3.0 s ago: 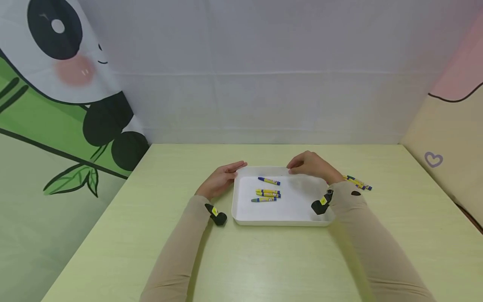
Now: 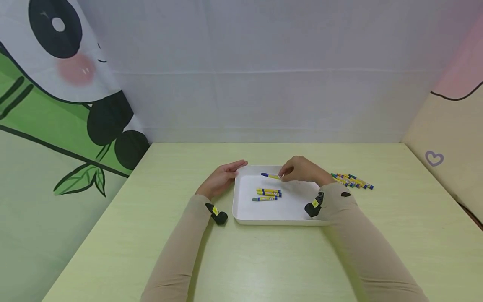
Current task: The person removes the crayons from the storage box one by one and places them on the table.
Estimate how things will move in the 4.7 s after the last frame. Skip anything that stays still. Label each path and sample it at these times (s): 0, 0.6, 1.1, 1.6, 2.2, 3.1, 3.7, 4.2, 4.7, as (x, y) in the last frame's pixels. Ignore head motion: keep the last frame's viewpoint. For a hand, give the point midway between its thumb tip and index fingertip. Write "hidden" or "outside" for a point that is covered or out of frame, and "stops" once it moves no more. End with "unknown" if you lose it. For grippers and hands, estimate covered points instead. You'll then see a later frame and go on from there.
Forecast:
blue crayon: (272, 176) (286, 169) (299, 167) (317, 169) (331, 174) (338, 183) (339, 188) stops
right hand: (274, 179) (288, 173) (301, 171) (319, 174) (331, 179) (337, 188) (338, 192) stops

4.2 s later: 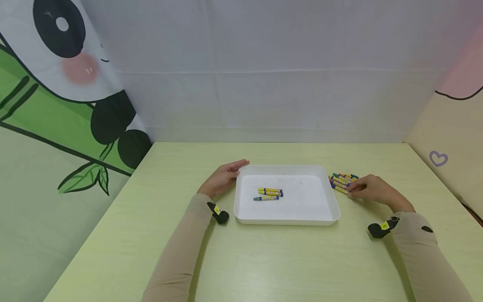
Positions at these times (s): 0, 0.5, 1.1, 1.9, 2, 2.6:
right hand: (339, 194) (339, 193) (338, 186) (322, 176) (317, 174) (294, 177)

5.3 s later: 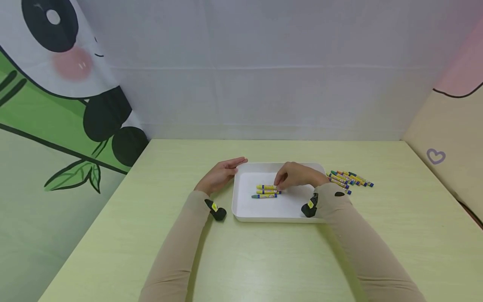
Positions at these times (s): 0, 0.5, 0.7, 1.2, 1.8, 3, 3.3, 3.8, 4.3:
yellow crayon: (268, 187) (269, 181) (271, 178) (278, 179) (297, 179) (334, 173) (338, 175) (340, 183) (341, 193)
right hand: (270, 187) (271, 182) (273, 180) (281, 181) (300, 182) (334, 178) (339, 180) (342, 188) (340, 197)

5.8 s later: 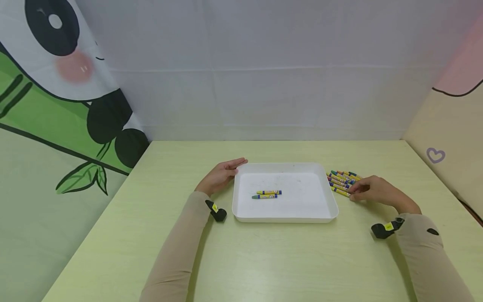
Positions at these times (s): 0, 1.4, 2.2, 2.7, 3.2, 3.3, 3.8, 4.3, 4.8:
right hand: (340, 195) (325, 171) (292, 175) (278, 181) (274, 185) stops

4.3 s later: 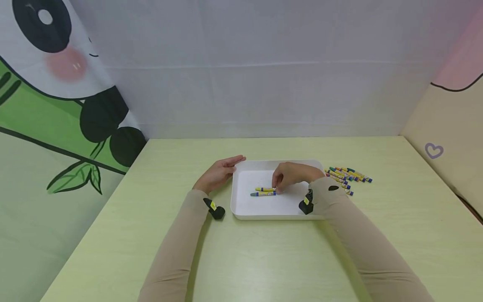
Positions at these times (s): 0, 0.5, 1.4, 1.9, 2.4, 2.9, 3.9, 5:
yellow crayon: (267, 190) (267, 189) (275, 177) (289, 172) (308, 171) (328, 172) (350, 185) (358, 192)
right hand: (270, 190) (269, 188) (278, 179) (292, 175) (311, 175) (329, 177) (350, 190) (356, 195)

